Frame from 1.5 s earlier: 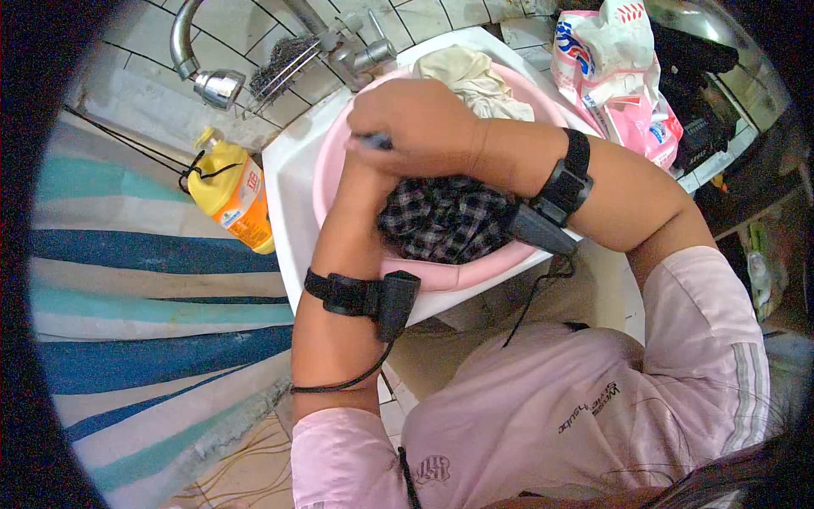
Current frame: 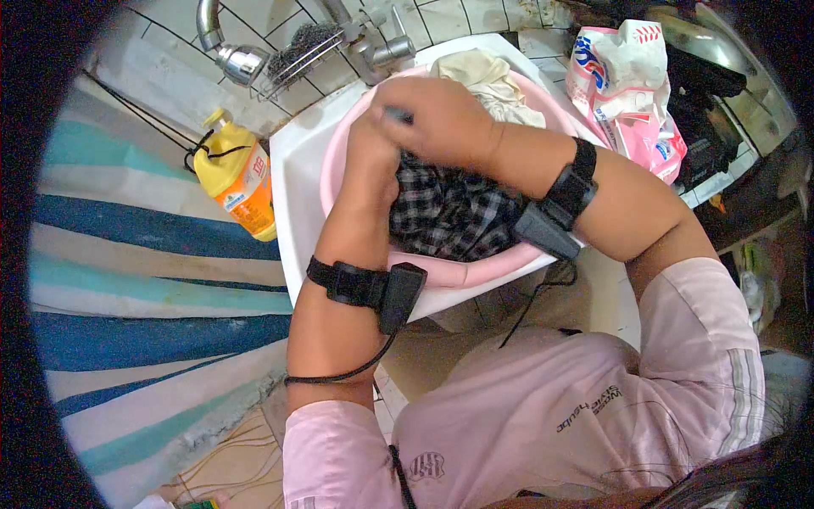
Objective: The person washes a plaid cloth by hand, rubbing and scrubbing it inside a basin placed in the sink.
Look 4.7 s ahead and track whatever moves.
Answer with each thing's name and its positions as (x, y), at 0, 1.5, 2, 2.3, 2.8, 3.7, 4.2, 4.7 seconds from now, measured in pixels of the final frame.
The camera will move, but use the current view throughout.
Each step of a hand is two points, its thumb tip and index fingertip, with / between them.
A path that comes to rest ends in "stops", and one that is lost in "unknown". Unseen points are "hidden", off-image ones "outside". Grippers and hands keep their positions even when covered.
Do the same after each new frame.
black and white plaid cloth: (448, 207) (443, 187) (445, 188) (447, 185) (453, 204) (448, 190) (446, 203) (447, 207)
left hand: (386, 92)/(409, 91) (371, 86)/(404, 96) (373, 87)/(401, 95) (374, 84)/(403, 90) (370, 91)/(396, 94) (373, 84)/(399, 89) (383, 88)/(408, 90) (373, 87)/(403, 95)
right hand: (375, 122)/(378, 108) (389, 85)/(404, 85) (390, 89)/(403, 83) (393, 86)/(404, 80) (387, 105)/(394, 99) (389, 87)/(400, 86) (386, 105)/(396, 101) (384, 104)/(398, 99)

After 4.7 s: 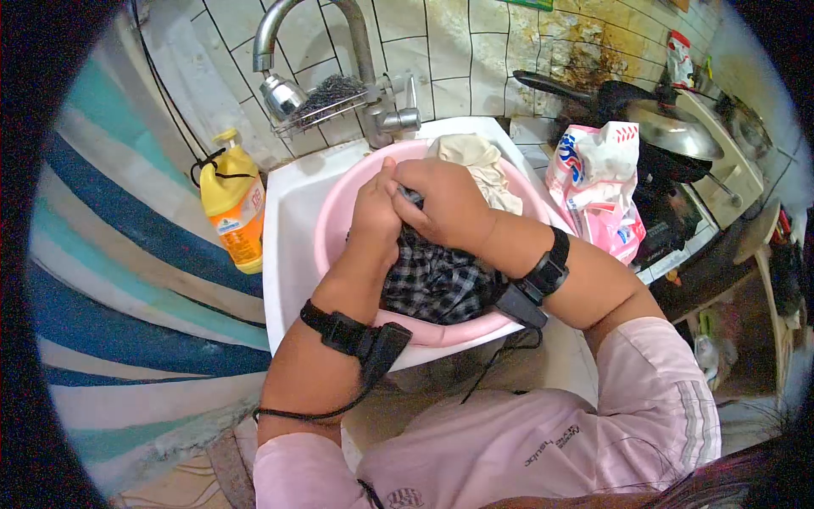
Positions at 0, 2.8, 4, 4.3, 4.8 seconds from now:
black and white plaid cloth: (432, 274) (428, 251) (430, 247) (435, 269) (438, 257)
right hand: (398, 174)/(409, 172) (419, 170)/(425, 168) (409, 159)/(417, 151) (388, 182)/(394, 170) (400, 158)/(402, 162)

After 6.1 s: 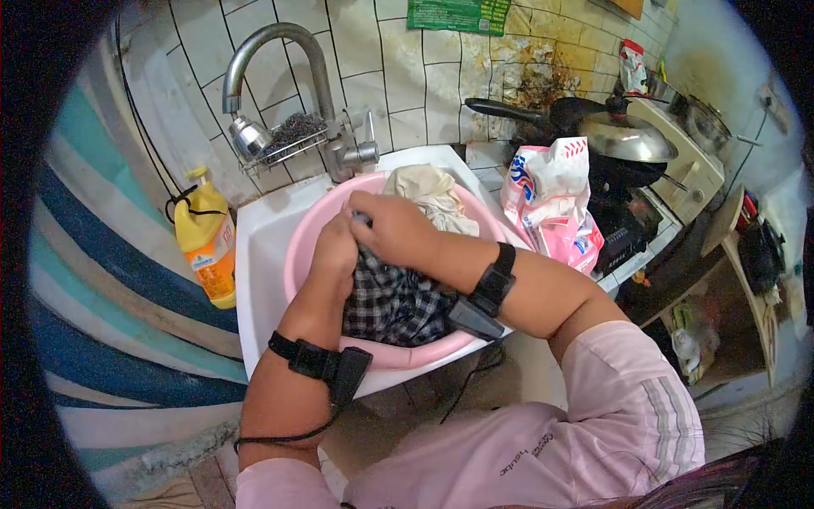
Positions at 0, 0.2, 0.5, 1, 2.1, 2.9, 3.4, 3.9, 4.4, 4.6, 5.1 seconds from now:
black and white plaid cloth: (393, 295) (395, 295) (396, 288) (397, 303) (384, 264) (394, 295) (392, 295) (392, 289) (398, 280) stops
left hand: (345, 199)/(358, 204) (345, 197)/(361, 202) (347, 196)/(364, 197) (341, 201)/(367, 202) (332, 204)/(323, 191) (371, 255)/(371, 252) (369, 252)/(373, 251) (342, 233)/(339, 215) (386, 243)/(361, 206) (384, 239)/(378, 208) (386, 235)/(371, 207)
right hand: (349, 225)/(352, 211) (354, 215)/(360, 206) (362, 204)/(369, 194) (351, 229)/(350, 216) (373, 195)/(386, 161) (381, 253)/(374, 249) (380, 253)/(375, 243) (378, 243)/(377, 223) (364, 202)/(365, 188) (353, 213)/(358, 198) (361, 200)/(371, 201)

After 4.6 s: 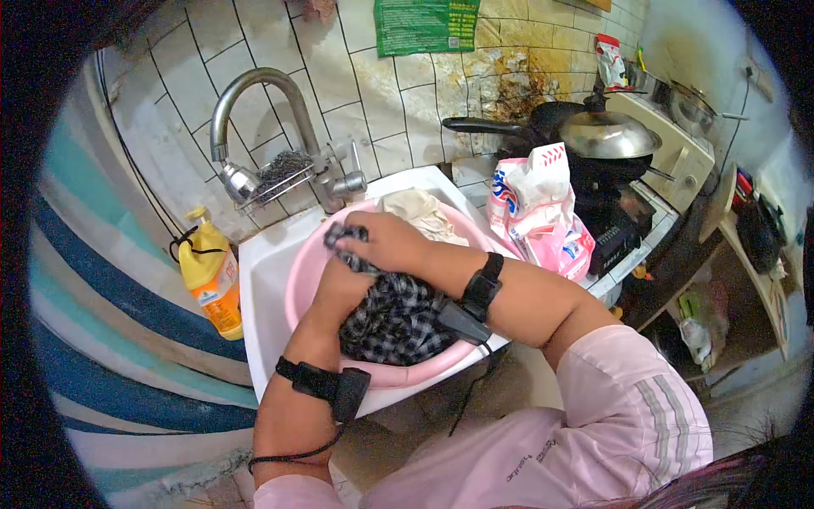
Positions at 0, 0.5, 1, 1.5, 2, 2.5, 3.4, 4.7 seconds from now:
black and white plaid cloth: (396, 309) (393, 306) (390, 320) (394, 306) (394, 324) (382, 289) (382, 306) (392, 305)
left hand: (375, 265)/(368, 236) (377, 261)/(361, 235) (366, 258)/(357, 234) (370, 248)/(362, 231) (375, 260)/(380, 234) (336, 234)/(319, 216) (320, 228)/(338, 222) (339, 223)/(355, 222)
right hand: (342, 243)/(347, 229) (349, 231)/(360, 230) (336, 258)/(342, 253) (351, 225)/(361, 227) (338, 264)/(346, 256) (357, 221)/(364, 200) (339, 247)/(333, 224) (346, 223)/(356, 223)

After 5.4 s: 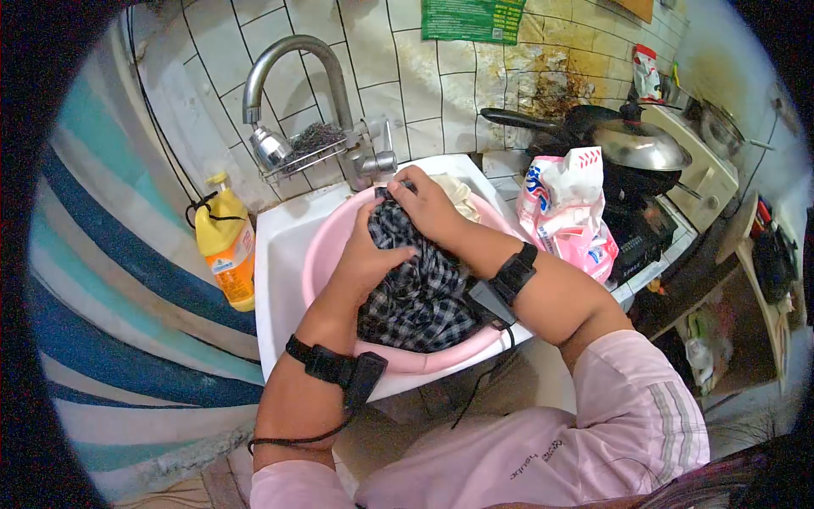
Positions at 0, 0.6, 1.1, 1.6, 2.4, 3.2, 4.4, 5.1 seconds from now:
black and white plaid cloth: (417, 280) (413, 301) (419, 290) (417, 296) (412, 272) (417, 276) (416, 294) (412, 278)
left hand: (415, 244)/(388, 201) (393, 236)/(391, 217) (390, 238)/(393, 216) (398, 234)/(390, 221) (393, 254)/(382, 228) (419, 270)/(412, 220) (396, 247)/(391, 232) (382, 236)/(370, 209)
right hand: (390, 183)/(395, 180) (366, 231)/(380, 221) (378, 200)/(394, 202) (376, 204)/(386, 202) (403, 177)/(412, 170) (399, 181)/(410, 176) (374, 216)/(383, 216) (391, 190)/(400, 189)

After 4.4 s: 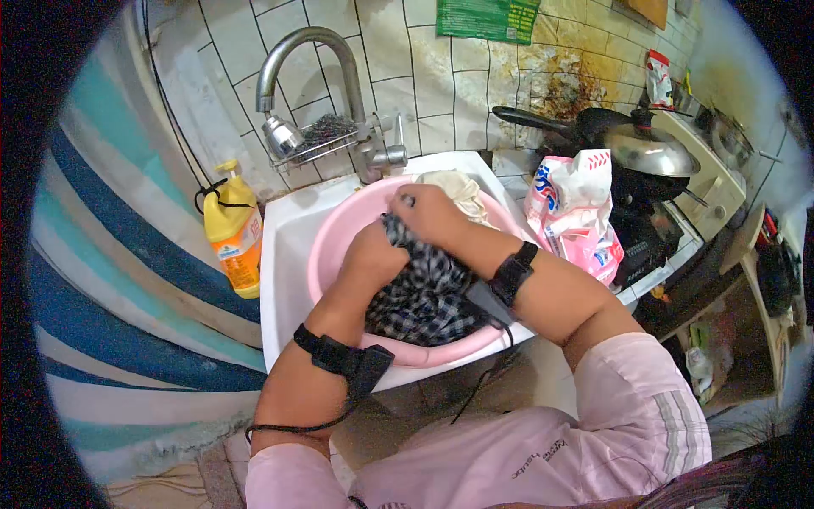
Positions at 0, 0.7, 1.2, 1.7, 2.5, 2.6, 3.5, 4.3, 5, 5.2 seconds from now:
black and white plaid cloth: (421, 288) (418, 272) (412, 268) (412, 287) (418, 302) (419, 290) (401, 269) (403, 294) (413, 275) (409, 271)
left hand: (403, 240)/(399, 225) (390, 228)/(379, 201) (355, 207)/(364, 195) (362, 188)/(369, 191) (366, 192)/(385, 205) (364, 194)/(387, 207) (307, 193)/(332, 201) (371, 232)/(390, 216) (382, 242)/(367, 213) (393, 245)/(383, 213)
right hand: (383, 208)/(392, 209) (400, 183)/(410, 183) (388, 214)/(382, 176) (375, 234)/(380, 207) (374, 215)/(383, 212) (376, 207)/(383, 206) (399, 232)/(418, 202) (399, 290)/(409, 277) (413, 219)/(406, 200) (407, 207)/(407, 192)

